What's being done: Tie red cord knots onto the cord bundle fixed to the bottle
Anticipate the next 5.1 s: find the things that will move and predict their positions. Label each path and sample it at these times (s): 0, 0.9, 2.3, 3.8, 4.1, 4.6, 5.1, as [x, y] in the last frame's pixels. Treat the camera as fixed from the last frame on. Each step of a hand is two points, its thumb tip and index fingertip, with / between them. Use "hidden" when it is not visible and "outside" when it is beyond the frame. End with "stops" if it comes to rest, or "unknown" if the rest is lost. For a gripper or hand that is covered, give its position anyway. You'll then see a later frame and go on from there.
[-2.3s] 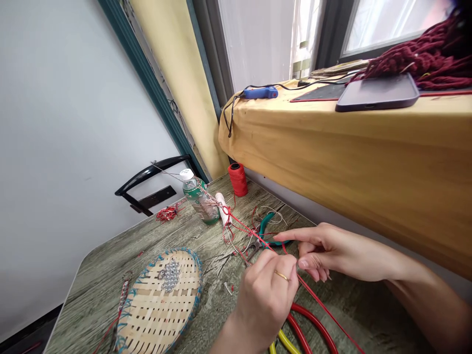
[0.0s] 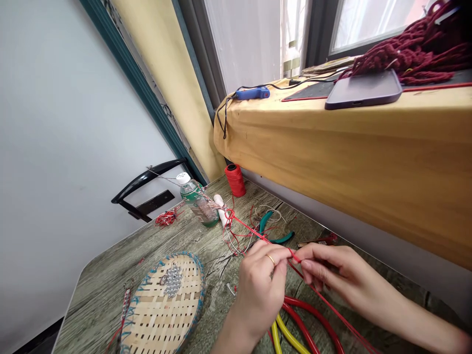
red cord bundle with loop: [251, 230] [251, 229] [248, 225] [239, 226] [237, 226] [235, 229] [239, 228]
red cord strand: [294, 256] [290, 256] [287, 251] [285, 261] [283, 264] [282, 265] [283, 259]
left hand: [284, 259]/[299, 258] [278, 254]/[291, 262] [283, 254]/[291, 259] [280, 265]/[283, 272] [280, 267]/[282, 271] [280, 262]/[284, 270] [280, 260]/[287, 266]
right hand: [301, 265]/[296, 273] [297, 264]/[304, 280] [287, 249]/[304, 259] [293, 268]/[293, 276] [294, 272]/[293, 281] [290, 272]/[286, 277] [290, 270]/[285, 269]

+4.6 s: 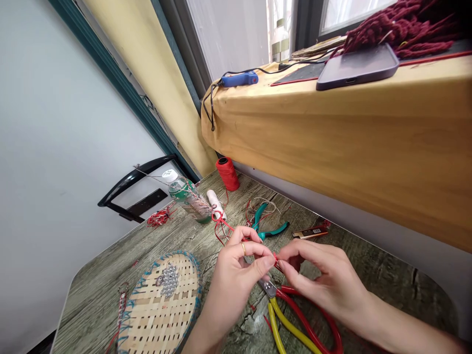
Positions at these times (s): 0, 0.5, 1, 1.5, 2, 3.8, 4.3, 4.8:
plastic bottle with green label: [187, 196] [187, 196] [187, 196] [187, 196] [187, 196] hidden [142, 224] [135, 230]
red cord bundle with loop: [227, 225] [231, 224] [233, 226] [246, 233] [240, 233] [196, 248] [201, 263] [199, 262]
red cord strand: [277, 259] [277, 253] [276, 250] [275, 245] [278, 264] [240, 295] stops
left hand: [274, 256]/[278, 264] [275, 254]/[281, 259] [273, 251]/[279, 263] [274, 251]/[274, 255] [275, 258]/[262, 248] unknown
right hand: [285, 264]/[281, 270] [285, 263]/[279, 262] [282, 260]/[281, 265] [277, 239]/[273, 246] [270, 234]/[273, 247] [159, 227]/[163, 241] [177, 248]/[177, 257] [191, 242]/[182, 242]

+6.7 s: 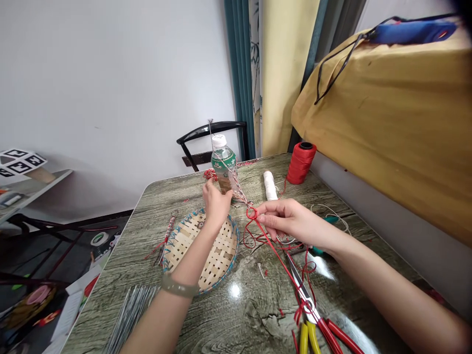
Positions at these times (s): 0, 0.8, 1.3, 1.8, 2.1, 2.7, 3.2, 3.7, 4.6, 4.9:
red cord strand: [302, 306] [302, 306] [302, 306] [309, 305] [284, 257] [260, 224] [214, 268] stops
red cord strand: hidden [271, 221] [254, 233] [254, 233] [254, 233] [254, 233] [254, 233] [259, 215] [283, 224] [278, 252]
left hand: [232, 190]/[219, 177] [271, 228]/[268, 232] [258, 245]/[252, 238] [298, 317]/[299, 328] [200, 281]/[203, 285] [167, 279]/[171, 281] [200, 248]/[201, 246] [253, 226]/[254, 223] [271, 306]/[274, 314] [281, 268]/[281, 261]
right hand: [257, 218]/[254, 225] [277, 240]/[290, 253] [329, 268]/[312, 258] [331, 296]/[329, 306] [380, 241]/[370, 247] [333, 180]/[327, 187] [304, 197]/[301, 195] [270, 209]/[267, 213] [325, 259]/[316, 270] [288, 265]/[277, 261]

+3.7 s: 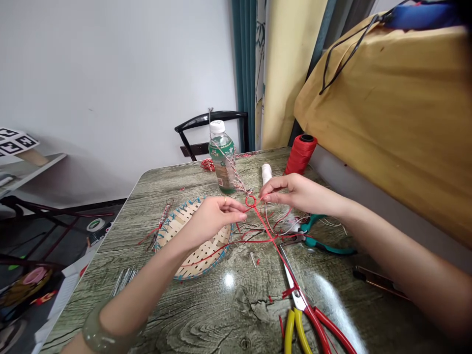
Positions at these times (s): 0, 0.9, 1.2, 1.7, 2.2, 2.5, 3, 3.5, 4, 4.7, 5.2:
red cord strand: [254, 205] [277, 214] [271, 241] [257, 217] [254, 218] [255, 219] [262, 229] [264, 235] [271, 237] [266, 246] [259, 221]
left hand: [247, 215]/[248, 212] [260, 291]/[262, 299] [272, 257]/[273, 250] [266, 226]/[265, 225] [274, 232]/[271, 231] [273, 234]/[274, 230] [271, 233]/[270, 230] [271, 238]/[271, 227] [256, 219]/[266, 228] [261, 229]/[270, 239] [233, 224]/[239, 236]
right hand: [265, 199]/[263, 203] [317, 249]/[307, 259] [279, 253]/[269, 250] [265, 221]/[262, 225] [271, 219]/[263, 220] [277, 212]/[274, 209] [283, 245]/[284, 260] [291, 240]/[290, 256] [304, 269]/[304, 281] [277, 250]/[268, 261] [315, 247]/[317, 259]

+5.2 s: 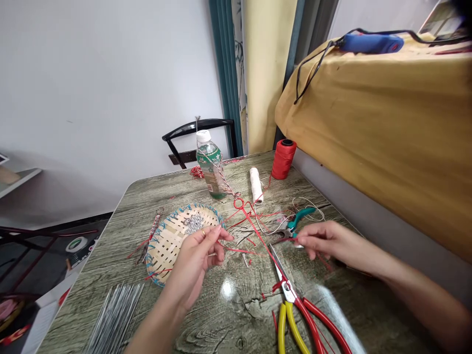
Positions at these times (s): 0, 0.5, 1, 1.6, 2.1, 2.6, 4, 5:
plastic bottle with green label: [212, 165] [212, 165] [212, 165] [212, 165] [212, 165] [210, 163] [218, 164] [232, 172]
red cord bundle with loop: [253, 225] [253, 225] [253, 225] [253, 225] [249, 220] [249, 208] [259, 212] [270, 218]
red cord strand: [247, 221] [246, 206] [233, 230] [230, 228] [252, 208] [252, 208] [252, 208] [255, 196]
left hand: [223, 226]/[230, 237] [177, 236]/[178, 248] [156, 242]/[155, 245] [194, 215]/[195, 215] [213, 173]/[218, 172] [208, 151]/[211, 144] [227, 174]/[225, 170] [222, 196]/[214, 184]
right hand: [298, 241]/[301, 252] [337, 174]/[334, 178] [312, 172]/[311, 176] [248, 189]/[249, 197] [221, 176]/[217, 175] [216, 153]/[207, 147] [231, 170]/[221, 164] [286, 163]/[278, 161]

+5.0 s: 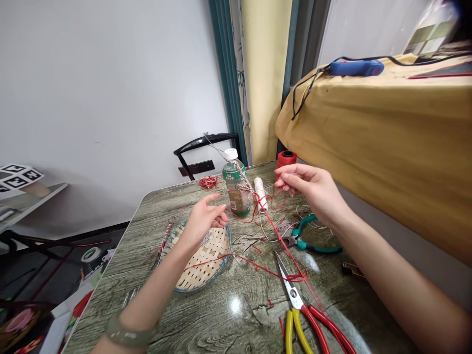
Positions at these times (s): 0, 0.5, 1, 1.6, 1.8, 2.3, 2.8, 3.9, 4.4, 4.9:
red cord bundle with loop: [271, 224] [271, 224] [271, 224] [271, 224] [271, 224] [268, 214] [269, 216] [272, 221] [276, 226] [317, 287]
red cord strand: [258, 205] [260, 200] [256, 206] [249, 206] [251, 205] [252, 173] [261, 191] [338, 225] [361, 195] [350, 215]
right hand: [283, 175]/[277, 173] [376, 178]/[375, 168] [410, 161]/[417, 137] [357, 151]/[354, 149] [304, 176]/[298, 176] [259, 187]/[254, 198] [267, 195]/[254, 184] unknown

